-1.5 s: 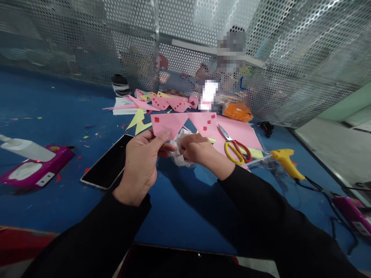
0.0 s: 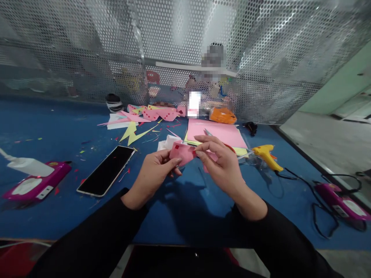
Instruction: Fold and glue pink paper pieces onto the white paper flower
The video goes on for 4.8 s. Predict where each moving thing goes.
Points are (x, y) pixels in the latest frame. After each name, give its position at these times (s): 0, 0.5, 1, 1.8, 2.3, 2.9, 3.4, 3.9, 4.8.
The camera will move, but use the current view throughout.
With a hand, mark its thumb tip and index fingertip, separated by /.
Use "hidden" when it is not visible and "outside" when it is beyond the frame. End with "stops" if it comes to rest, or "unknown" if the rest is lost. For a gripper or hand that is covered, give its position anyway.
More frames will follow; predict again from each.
small red paper square: (194, 153) (196, 153) (195, 152) (185, 160) (187, 162) (193, 157) (193, 156) (189, 160) (186, 161)
left hand: (185, 158)/(183, 160) (185, 158)/(175, 154) (187, 163)/(188, 163) (189, 163)/(188, 164) (189, 164)/(189, 166) (190, 167)/(190, 167) (189, 159)/(179, 165) (186, 160)/(185, 162) (189, 163)/(189, 165)
right hand: (198, 152)/(194, 155) (199, 152)/(196, 154) (199, 152)/(196, 154) (189, 160)/(186, 162) (191, 159)/(189, 160) (195, 156)/(195, 160) (197, 155)/(196, 159) (195, 158)/(193, 163) (191, 160)/(190, 163)

